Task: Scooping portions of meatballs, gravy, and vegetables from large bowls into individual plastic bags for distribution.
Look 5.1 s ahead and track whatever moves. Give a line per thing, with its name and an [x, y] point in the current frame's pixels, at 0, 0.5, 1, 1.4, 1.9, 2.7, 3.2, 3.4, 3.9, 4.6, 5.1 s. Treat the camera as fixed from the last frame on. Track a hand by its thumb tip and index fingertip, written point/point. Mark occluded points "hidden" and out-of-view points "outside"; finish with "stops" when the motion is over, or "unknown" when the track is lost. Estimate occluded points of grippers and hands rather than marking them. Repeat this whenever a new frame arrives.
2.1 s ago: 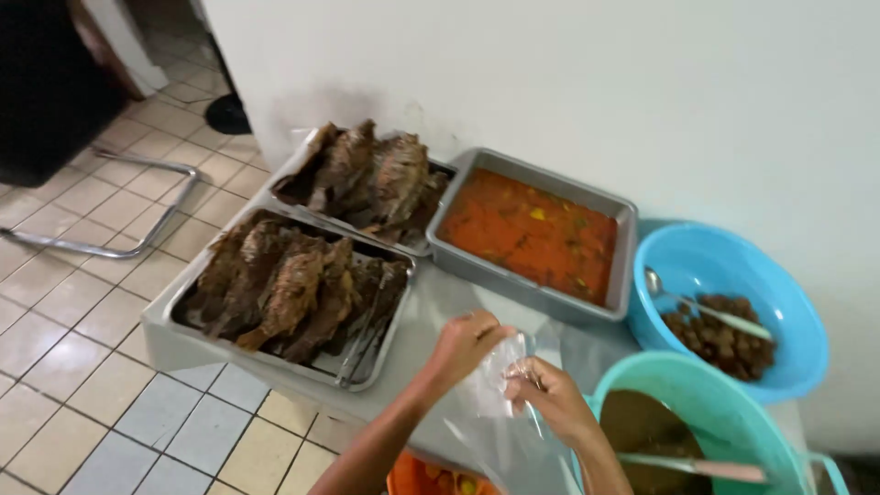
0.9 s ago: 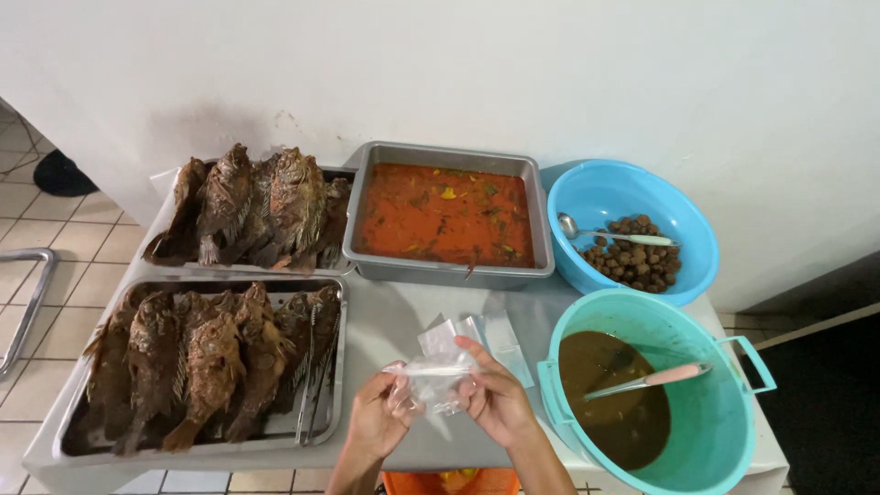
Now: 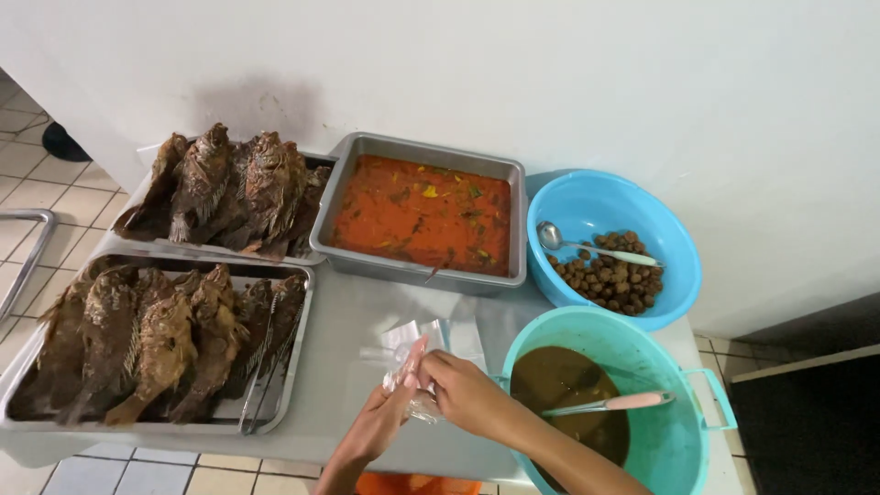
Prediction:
clear plastic bag: [417, 389] [345, 330] [290, 276] [259, 275] [232, 275] [234, 270] [320, 197] [335, 208] [338, 164] [328, 171] [317, 175]
long metal ladle: [436, 269] [436, 269] [458, 260] [425, 263] [411, 251] [416, 262] [417, 219] [405, 183] [391, 144] [418, 246] [419, 252]
left hand: [413, 379]/[420, 347] [335, 321]/[350, 302] [263, 275]/[285, 256] [237, 281]/[252, 257] [207, 282]/[219, 256] [213, 270]/[226, 244] [349, 184]/[353, 210] [360, 175]/[383, 193] [278, 125]/[331, 128] [262, 136]/[324, 135] [246, 140]/[313, 139]
right hand: [437, 387]/[427, 381] [434, 321]/[443, 280] [460, 263]/[468, 266] [445, 260]/[438, 266] [461, 253]/[450, 259] [463, 257]/[455, 262] [483, 187]/[470, 206] [457, 148]/[445, 172] [421, 195]/[417, 187] [420, 248]/[421, 251] [457, 254]/[450, 258]

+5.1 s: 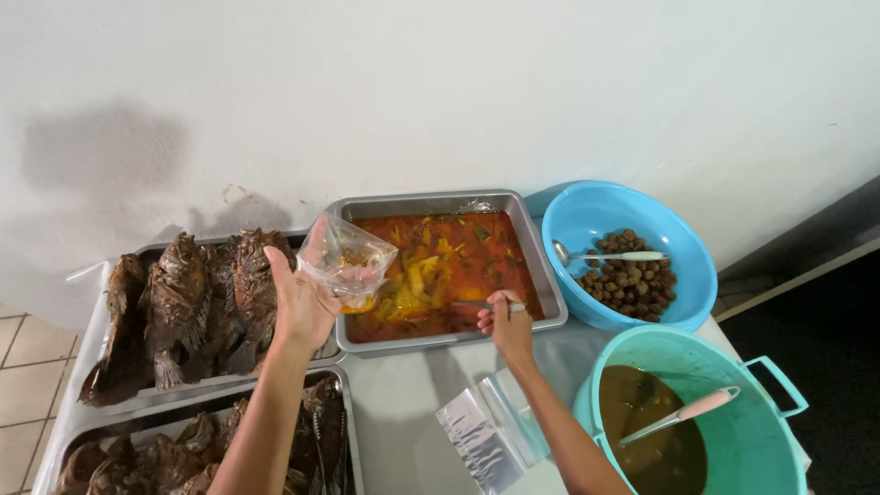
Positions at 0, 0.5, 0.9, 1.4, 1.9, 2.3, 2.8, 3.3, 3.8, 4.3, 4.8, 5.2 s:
clear plastic bag: [348, 263] [352, 263] [359, 263] [391, 273] [439, 264] [448, 261] [421, 240] [394, 247] [402, 254] [420, 259] [431, 248] [396, 233]
long metal ladle: [463, 304] [489, 291] [496, 285] [533, 249] [584, 195] [557, 200] [504, 210] [515, 278] [519, 261] [541, 220] [483, 234] [452, 305]
left hand: [263, 251]/[326, 219] [267, 253]/[330, 221] [275, 251]/[338, 221] [324, 244]/[382, 233] [397, 217]/[442, 227] [394, 216]/[451, 221] [354, 213]/[409, 203] [323, 222]/[381, 210] [333, 227]/[391, 216] [363, 228]/[410, 223] [372, 211]/[435, 211] [327, 205]/[383, 194]
right hand: [500, 293]/[491, 299] [526, 282]/[516, 288] [543, 268]/[532, 276] [599, 232]/[584, 243] [679, 124]/[657, 152] [622, 123]/[605, 154] [517, 247]/[512, 235] [530, 264]/[525, 268] [558, 257]/[549, 259] [605, 205]/[589, 217] [507, 284]/[507, 271] [469, 323]/[467, 315]

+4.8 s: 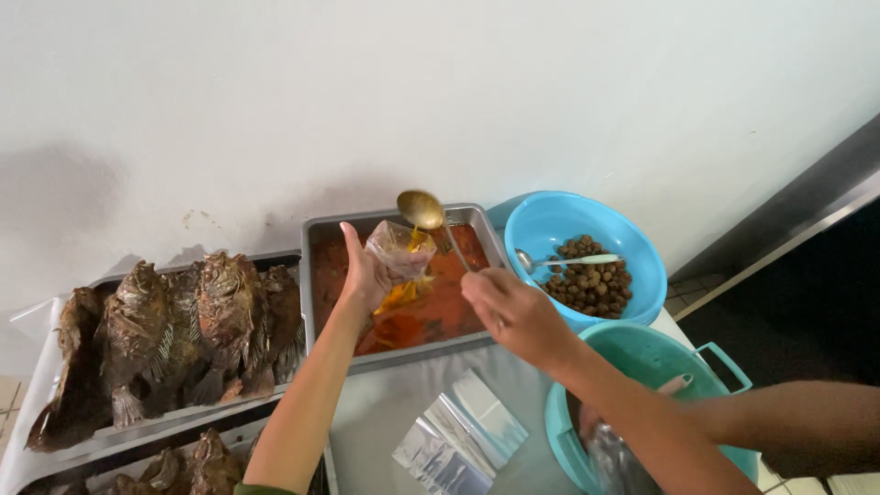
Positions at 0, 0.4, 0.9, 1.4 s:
clear plastic bag: [401, 260] [366, 246] stops
long metal ladle: [450, 239] [425, 315] [430, 315] [442, 302]
left hand: [340, 225]/[403, 224] [294, 220]/[351, 209] [289, 225]/[349, 214] [288, 224]/[345, 216]
right hand: [476, 286]/[475, 273] [443, 331]/[441, 324] [442, 334]/[441, 327] [450, 323]/[448, 317]

